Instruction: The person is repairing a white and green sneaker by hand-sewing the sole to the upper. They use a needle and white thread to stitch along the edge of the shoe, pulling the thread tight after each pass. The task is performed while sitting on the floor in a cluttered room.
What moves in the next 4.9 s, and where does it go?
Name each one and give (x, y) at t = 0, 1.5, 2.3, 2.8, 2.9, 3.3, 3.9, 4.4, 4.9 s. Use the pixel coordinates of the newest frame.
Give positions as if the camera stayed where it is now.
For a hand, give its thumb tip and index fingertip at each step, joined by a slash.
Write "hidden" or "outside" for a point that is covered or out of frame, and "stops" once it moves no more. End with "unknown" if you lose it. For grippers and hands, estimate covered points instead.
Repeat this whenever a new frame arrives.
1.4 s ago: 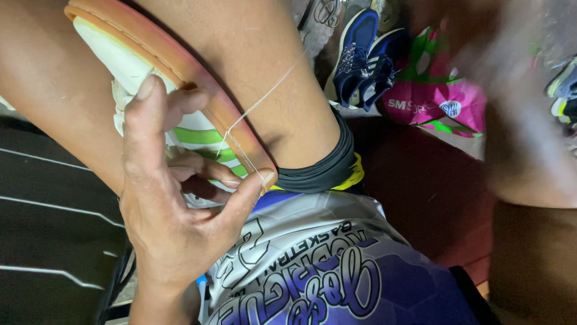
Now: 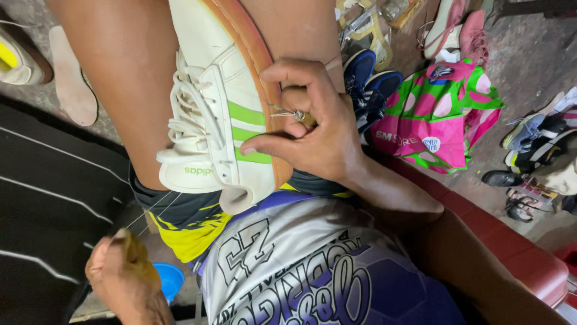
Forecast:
white sneaker with green stripes: (225, 104) (222, 109) (215, 124) (223, 120) (224, 120) (228, 123) (224, 111) (221, 110) (220, 103)
wooden-handled stitching awl: (302, 117) (315, 118) (274, 126) (374, 72) (389, 57) (314, 130) (300, 118) (291, 110) (285, 108)
white sewing thread: (281, 114) (267, 116) (288, 76) (296, 105) (297, 98) (297, 91) stops
left hand: (122, 227)/(125, 254) (223, 173)/(198, 153) (241, 189)/(234, 165) (249, 178)/(231, 139) (241, 182)/(220, 138) (243, 181)/(223, 142) (244, 175)/(227, 136) (249, 182)/(240, 152) (251, 176)/(246, 150)
right hand: (244, 141)/(273, 70) (283, 139)/(295, 111) (227, 110)/(249, 112) (379, 45)/(360, 48) (382, 47)/(368, 45) (316, 132)/(298, 118) (303, 124)/(283, 103) (306, 118)/(273, 96) (303, 113)/(272, 95)

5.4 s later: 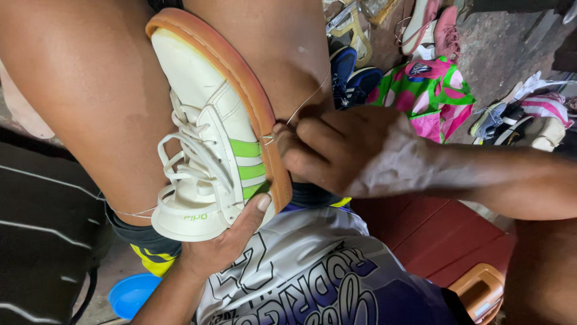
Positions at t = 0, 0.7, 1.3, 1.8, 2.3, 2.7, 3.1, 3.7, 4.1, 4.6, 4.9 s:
white sneaker with green stripes: (221, 131) (219, 130) (218, 127) (221, 135) (267, 123) (261, 121) (229, 132) (209, 143) (208, 143) (201, 139) (208, 139)
wooden-handled stitching awl: (279, 138) (288, 142) (294, 138) (299, 135) (340, 124) (341, 116) (323, 131) hidden hidden hidden (281, 146)
white sewing thread: (298, 110) (298, 110) (298, 110) (298, 110) (164, 223) (187, 224) (144, 214) (257, 147) (258, 149) (308, 88) (303, 97)
left hand: (265, 202)/(256, 181) (261, 198)/(252, 178) (256, 195)/(249, 180) (262, 220)/(255, 199) (81, 251)/(45, 248) (175, 247)/(167, 243) (227, 217)/(235, 215) (221, 199)/(215, 179) (202, 197)/(205, 177) (204, 199)/(204, 180) (204, 202)/(204, 177)
right hand: (305, 155)/(287, 141) (282, 143)/(285, 141) (292, 144)/(283, 128) (277, 138)/(282, 130) (317, 128)/(321, 124) (315, 123)/(323, 120) (296, 136)/(296, 134) (300, 153)/(296, 142) (297, 150)/(293, 140) (291, 157)/(286, 133) (281, 157)/(300, 132)

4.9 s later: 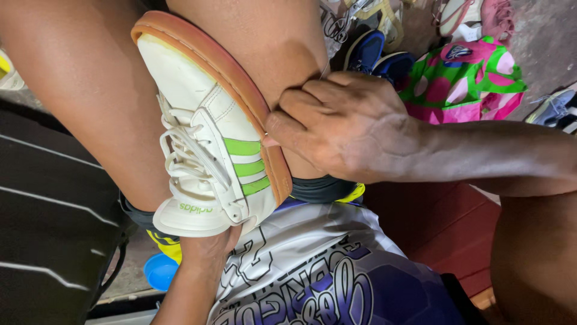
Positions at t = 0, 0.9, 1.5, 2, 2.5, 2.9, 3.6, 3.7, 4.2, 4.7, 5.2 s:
white sneaker with green stripes: (215, 128) (225, 138) (223, 130) (222, 129) (209, 123) (226, 119) (224, 128) (223, 126) (223, 124) (235, 134) (227, 134)
wooden-handled stitching awl: (269, 135) (361, 121) (357, 129) (352, 139) (334, 146) (321, 151) (315, 141) (312, 141) (306, 127) (309, 121) (291, 128)
white sewing thread: (313, 83) (291, 127) (251, 140) (289, 164) (285, 148) (284, 149) (286, 123) (287, 125) (290, 107) (299, 103) (293, 102)
left hand: (208, 189)/(210, 165) (189, 206)/(154, 199) (255, 150)/(242, 141) (304, 178)/(274, 111) (299, 179)/(242, 105) (304, 176)/(259, 113) (226, 214)/(212, 201) (228, 209)/(210, 196) (192, 203)/(195, 216) (204, 204)/(179, 200) (183, 214)/(175, 246)
right hand: (270, 146)/(288, 120) (318, 144)/(365, 118) (298, 178)/(299, 129) (314, 172)/(323, 153) unknown

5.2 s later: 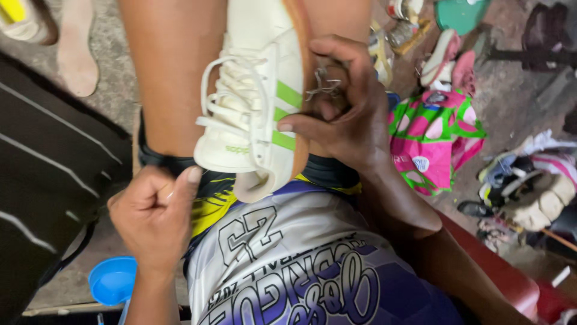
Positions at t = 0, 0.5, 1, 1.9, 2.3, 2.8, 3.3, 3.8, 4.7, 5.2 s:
white sneaker with green stripes: (260, 95) (260, 88) (265, 76) (239, 91) (239, 88) (243, 98) (253, 87) (251, 96) (253, 98) (249, 102)
wooden-handled stitching awl: (326, 97) (336, 93) (334, 95) (352, 106) (334, 80) (352, 57) (383, 108) (353, 98) (329, 92) (332, 95)
white sewing thread: (322, 86) (308, 95) (295, 97) (306, 104) (361, 49) (351, 62) (343, 74) stops
left hand: (189, 169)/(173, 201) (122, 217)/(118, 232) (248, 154)/(252, 136) (236, 166)/(230, 141) (256, 161)/(256, 137) (246, 192)/(247, 158) (278, 162)/(266, 125) (276, 164)/(261, 128) (285, 166)/(284, 143) (275, 176)/(282, 158)
right hand: (281, 118)/(322, 48) (278, 122)/(319, 50) (279, 122)/(323, 34) (329, 109)/(344, 107) (303, 72)/(318, 84) (337, 51)/(335, 74) (365, 100)/(361, 81) (354, 103)/(345, 80) (356, 110)/(331, 82) (331, 100)/(334, 101)

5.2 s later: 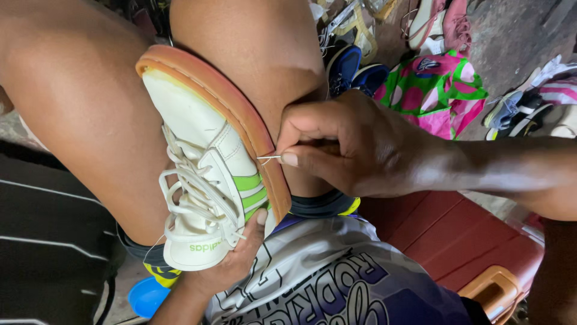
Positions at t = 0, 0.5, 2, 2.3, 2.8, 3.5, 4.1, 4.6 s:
white sneaker with green stripes: (216, 161) (213, 159) (227, 162) (224, 164) (207, 165) (211, 162) (209, 163) (217, 176)
wooden-handled stitching awl: (293, 155) (278, 153) (321, 140) (291, 159) hidden hidden (321, 131) (363, 139)
white sewing thread: (267, 161) (267, 161) (96, 270) (267, 144) (157, 239) (157, 235) (297, 143) (306, 154)
left hand: (262, 226)/(263, 210) (259, 228)/(263, 208) (174, 294)/(185, 291) (221, 220)/(223, 220) (212, 224)/(212, 190) (217, 217)/(216, 186) (214, 221)/(215, 191) (163, 279)/(148, 257)
right hand: (293, 163)/(297, 159) (276, 162)/(283, 159) (294, 145)/(299, 141) (286, 167)/(289, 156) (298, 178)/(299, 165) (298, 173)/(286, 149) (296, 163)/(344, 124) (329, 157)/(377, 132)

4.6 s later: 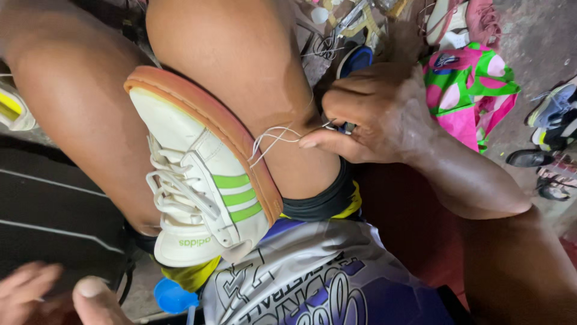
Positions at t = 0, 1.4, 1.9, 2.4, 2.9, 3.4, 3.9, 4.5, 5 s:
white sneaker with green stripes: (206, 170) (196, 149) (194, 152) (209, 169) (209, 169) (209, 169) (204, 171) (206, 158) (205, 152)
wooden-handled stitching awl: (335, 125) (288, 149) (304, 145) (324, 141) (303, 146) (293, 147) (276, 155) (268, 153) (305, 167)
white sewing thread: (272, 140) (263, 160) (260, 149) (277, 151) (277, 137) (274, 137) (276, 129) (252, 140) (249, 141)
left hand: (150, 264)/(140, 243) (289, 188)/(221, 125) (285, 186)/(212, 121) (169, 236)/(137, 214) (208, 224)/(174, 219) (145, 267)/(157, 256) (161, 269)/(165, 273) (225, 220)/(223, 203) (217, 214)/(212, 193)
right hand: (302, 145)/(349, 117) (295, 128)/(294, 122) (495, 19)/outside (309, 137)/(292, 96) (276, 158)/(282, 106) (251, 175)/(259, 113) (232, 175)/(237, 105) (231, 184)/(228, 113) (271, 198)/(263, 113)

